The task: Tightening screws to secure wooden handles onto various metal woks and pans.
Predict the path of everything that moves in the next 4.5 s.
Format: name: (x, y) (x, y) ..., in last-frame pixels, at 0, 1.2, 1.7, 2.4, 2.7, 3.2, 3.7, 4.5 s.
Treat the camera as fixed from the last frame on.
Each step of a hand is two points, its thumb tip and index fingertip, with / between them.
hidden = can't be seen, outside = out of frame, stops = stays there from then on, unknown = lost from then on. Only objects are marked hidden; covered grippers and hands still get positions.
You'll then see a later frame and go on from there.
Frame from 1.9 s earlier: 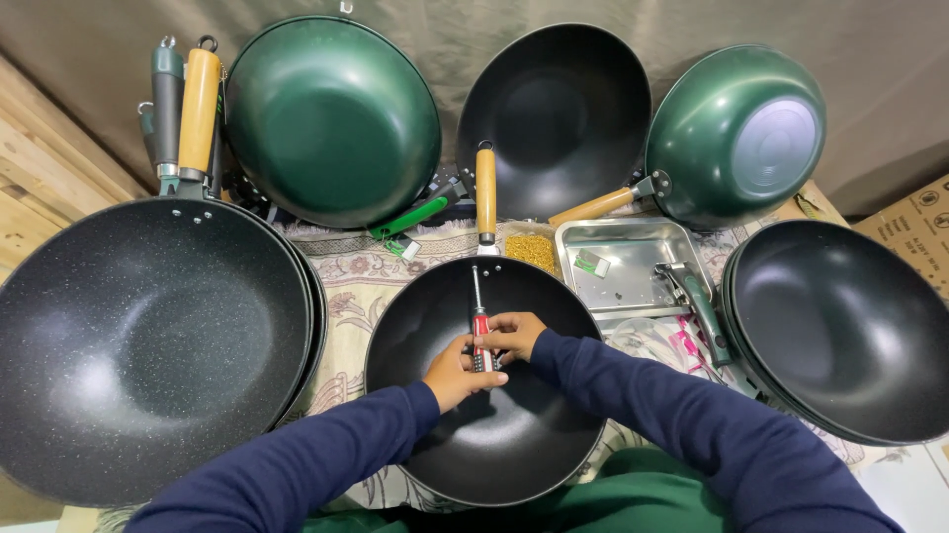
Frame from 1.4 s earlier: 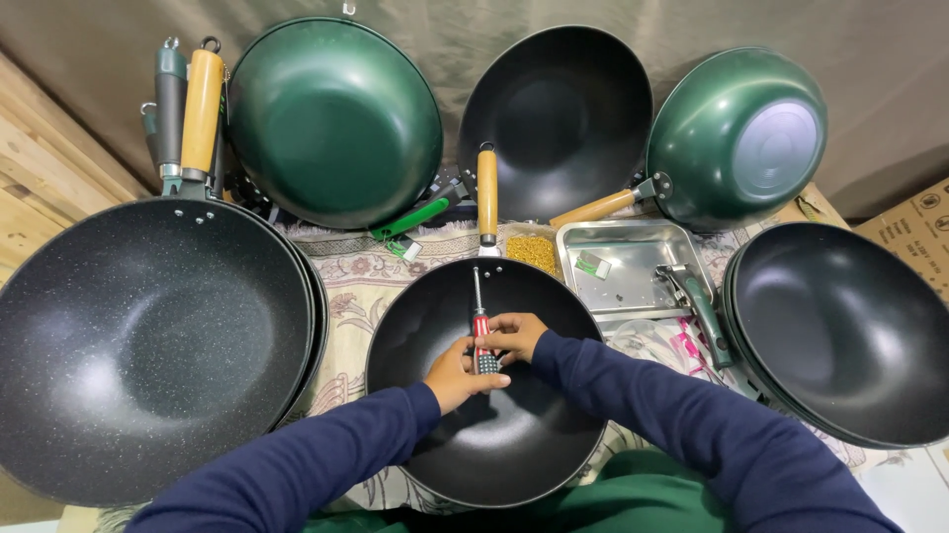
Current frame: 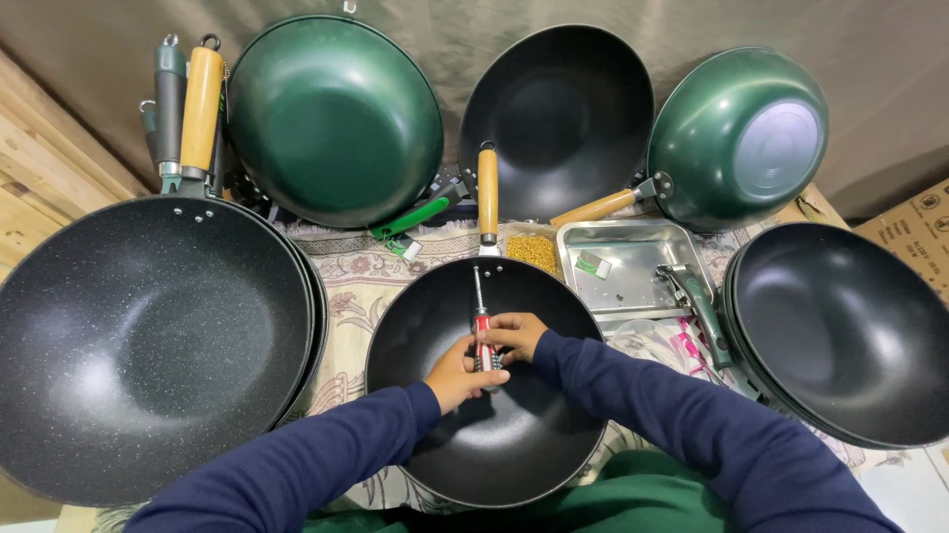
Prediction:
right hand: (479, 337)/(480, 333) (480, 340)/(483, 341) (481, 337)/(482, 339) (474, 340)/(481, 338) (479, 338)/(494, 345) (473, 341)/(491, 349) (475, 340)/(495, 349) (475, 344)/(485, 346)

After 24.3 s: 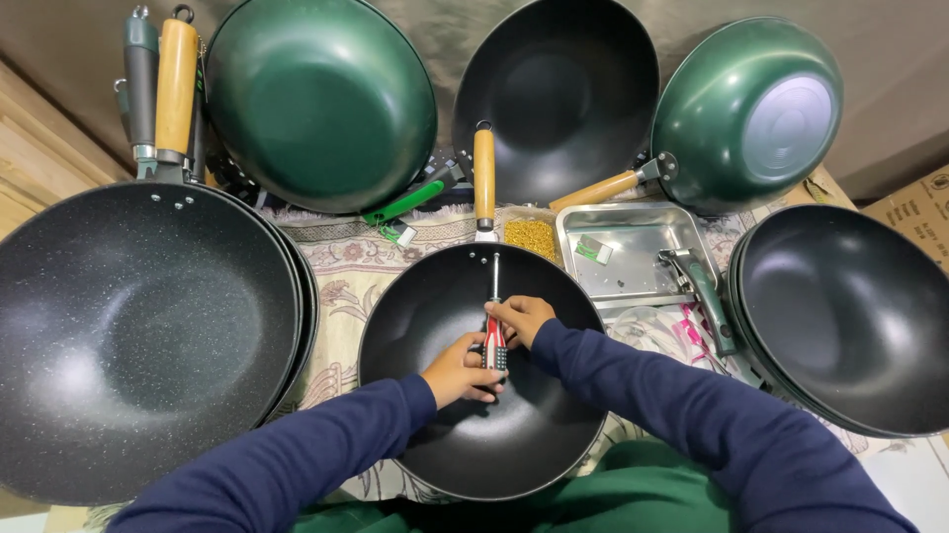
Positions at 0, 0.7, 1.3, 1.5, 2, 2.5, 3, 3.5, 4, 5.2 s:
right hand: (485, 306)/(496, 324) (484, 307)/(497, 325) (483, 310)/(500, 328) (487, 305)/(499, 325) (486, 309)/(498, 326) (485, 307)/(499, 326) (486, 307)/(500, 324) (486, 309)/(499, 328) (482, 318)/(495, 330) (475, 326)/(486, 326)

